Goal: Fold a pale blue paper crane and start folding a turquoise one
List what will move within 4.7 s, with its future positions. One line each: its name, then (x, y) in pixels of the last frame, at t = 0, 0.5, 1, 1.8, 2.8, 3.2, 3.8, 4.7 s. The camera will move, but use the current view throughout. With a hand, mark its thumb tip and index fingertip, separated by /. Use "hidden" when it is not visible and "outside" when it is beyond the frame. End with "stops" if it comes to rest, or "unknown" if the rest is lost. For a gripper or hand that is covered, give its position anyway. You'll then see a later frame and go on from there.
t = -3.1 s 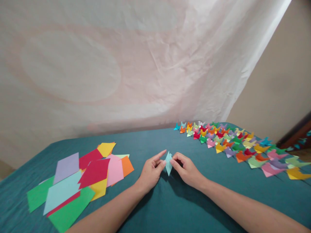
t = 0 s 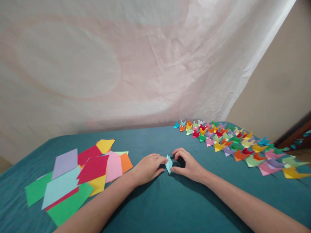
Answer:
left hand: (164, 170)/(169, 165) (168, 170)/(169, 164) (168, 170)/(170, 164) (165, 166)/(171, 159) (166, 162)/(167, 157) (165, 162)/(167, 157) (165, 161)/(165, 157) (164, 168)/(168, 166)
right hand: (173, 169)/(176, 162) (174, 167)/(171, 168) (173, 166)/(171, 167) (172, 161)/(173, 164) stops

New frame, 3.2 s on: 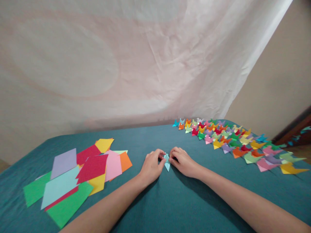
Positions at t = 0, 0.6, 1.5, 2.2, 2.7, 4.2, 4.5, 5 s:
left hand: (165, 160)/(166, 156) (165, 160)/(165, 155) (163, 166)/(167, 164) (164, 166)/(168, 163) (166, 166)/(168, 163) (165, 166)/(168, 163) (165, 165)/(167, 164) (165, 166)/(165, 164)
right hand: (170, 160)/(172, 161) (170, 159)/(172, 161) (169, 160)/(171, 160) (176, 164)/(167, 163) (173, 165)/(167, 164) (177, 163)/(168, 160) (174, 164)/(168, 164) (173, 165)/(167, 164)

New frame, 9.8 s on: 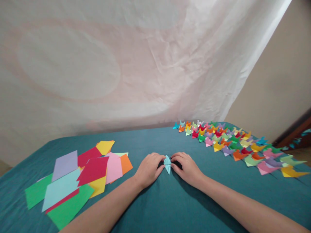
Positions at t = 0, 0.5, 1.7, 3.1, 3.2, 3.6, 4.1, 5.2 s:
left hand: (165, 167)/(167, 161) (164, 167)/(168, 160) (168, 165)/(166, 153) (169, 165)/(168, 164) (168, 166)/(168, 161) (166, 165)/(168, 166) (166, 168)/(167, 168) (166, 165)/(165, 167)
right hand: (172, 165)/(171, 163) (172, 165)/(172, 166) (170, 165)/(172, 170) (174, 165)/(173, 166) (175, 165)/(173, 166) (173, 167)/(172, 168) stops

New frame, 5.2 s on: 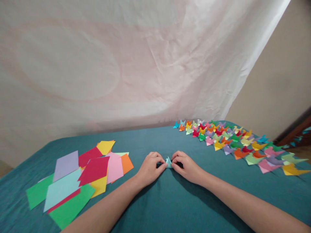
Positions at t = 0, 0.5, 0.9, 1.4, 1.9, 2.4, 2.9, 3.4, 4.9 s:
left hand: (167, 165)/(166, 167) (167, 165)/(164, 165) (168, 167)/(170, 164) (168, 172)/(171, 166) (168, 172)/(171, 166) (167, 171)/(171, 166) (168, 171)/(171, 167) (168, 171)/(171, 168) (165, 172)/(171, 167)
right hand: (173, 165)/(173, 168) (173, 165)/(173, 166) (173, 165)/(173, 166) (173, 164)/(173, 166) (173, 164)/(173, 165) (174, 163)/(173, 165) (176, 169)/(170, 168) stops

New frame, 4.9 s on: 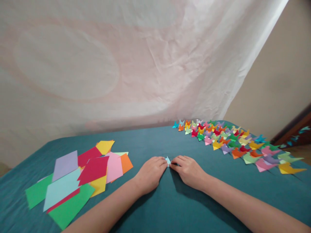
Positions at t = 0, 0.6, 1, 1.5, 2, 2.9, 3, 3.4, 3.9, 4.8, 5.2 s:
pale blue folded origami paper: (168, 161) (168, 161) (167, 161) (167, 162) (168, 161) (169, 161) (169, 161) (167, 163) (167, 166) (170, 170) (170, 171)
left hand: (163, 171)/(170, 166) (162, 171)/(172, 167) (162, 169)/(169, 168) (165, 170)/(166, 169) (167, 168)/(167, 169) (171, 172)/(172, 170) (168, 172)/(172, 169) (163, 168)/(164, 159) (163, 171)/(166, 163) (168, 171)/(170, 172) (168, 174)/(171, 174)
right hand: (174, 168)/(170, 168) (174, 168)/(170, 168) (174, 168)/(170, 168) (174, 169)/(171, 168) (173, 168)/(171, 168) (174, 167)/(172, 169) (175, 168)/(171, 169) (174, 160)/(168, 157) (172, 169)/(167, 157) (175, 174)/(169, 166) (174, 172)/(169, 168)

